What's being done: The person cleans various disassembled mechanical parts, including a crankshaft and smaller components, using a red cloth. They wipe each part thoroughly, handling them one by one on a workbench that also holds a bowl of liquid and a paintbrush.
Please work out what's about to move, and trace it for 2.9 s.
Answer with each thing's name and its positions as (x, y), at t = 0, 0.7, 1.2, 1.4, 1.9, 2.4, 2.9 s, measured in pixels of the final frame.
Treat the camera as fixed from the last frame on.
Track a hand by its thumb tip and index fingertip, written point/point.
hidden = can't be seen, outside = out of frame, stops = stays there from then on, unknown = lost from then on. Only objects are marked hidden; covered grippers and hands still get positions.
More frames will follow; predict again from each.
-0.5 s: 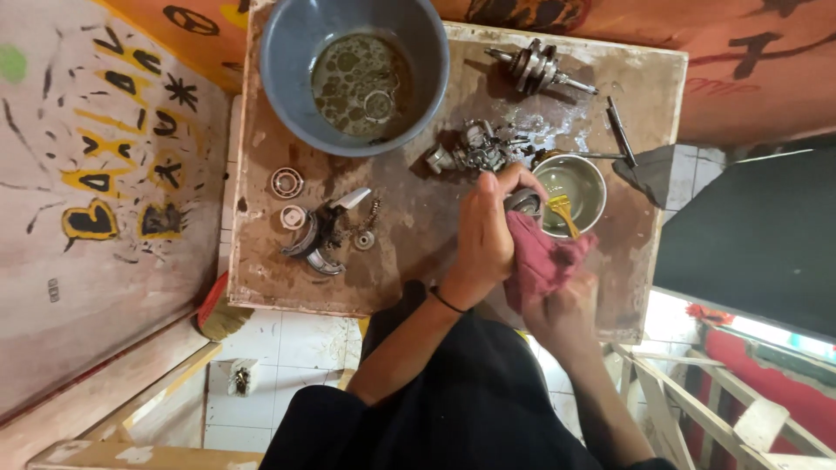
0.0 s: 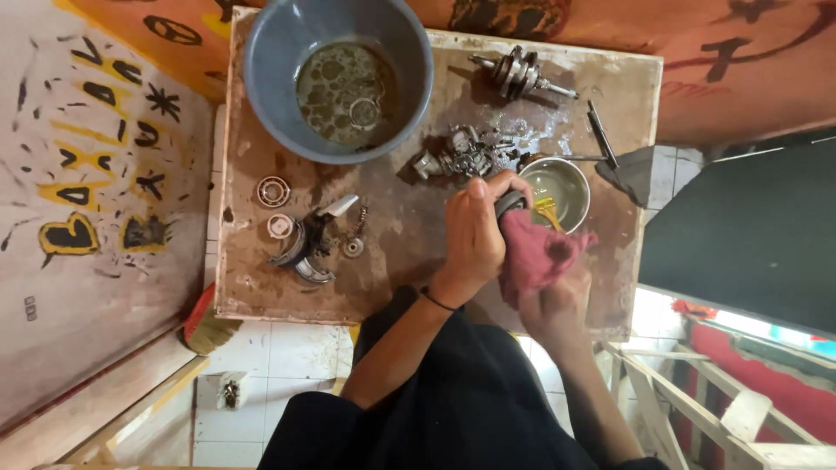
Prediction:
red cloth: (537, 253) (582, 217) (533, 235) (526, 243) (515, 232) (517, 240) (514, 223)
round metal part: (511, 205) (508, 218) (491, 206) (492, 208) (488, 212) (489, 201) (481, 199)
left hand: (482, 181)/(525, 198) (465, 183)/(531, 214) (443, 148)/(464, 193) (433, 152)/(471, 192) (462, 163)/(493, 182) (460, 170)/(504, 179) (458, 164)/(512, 171)
right hand: (537, 259)/(533, 229) (589, 226)/(587, 207) (519, 250)/(515, 242) (509, 253)/(508, 243) (499, 252)/(502, 239) (500, 252)/(503, 243) (501, 245)/(503, 248)

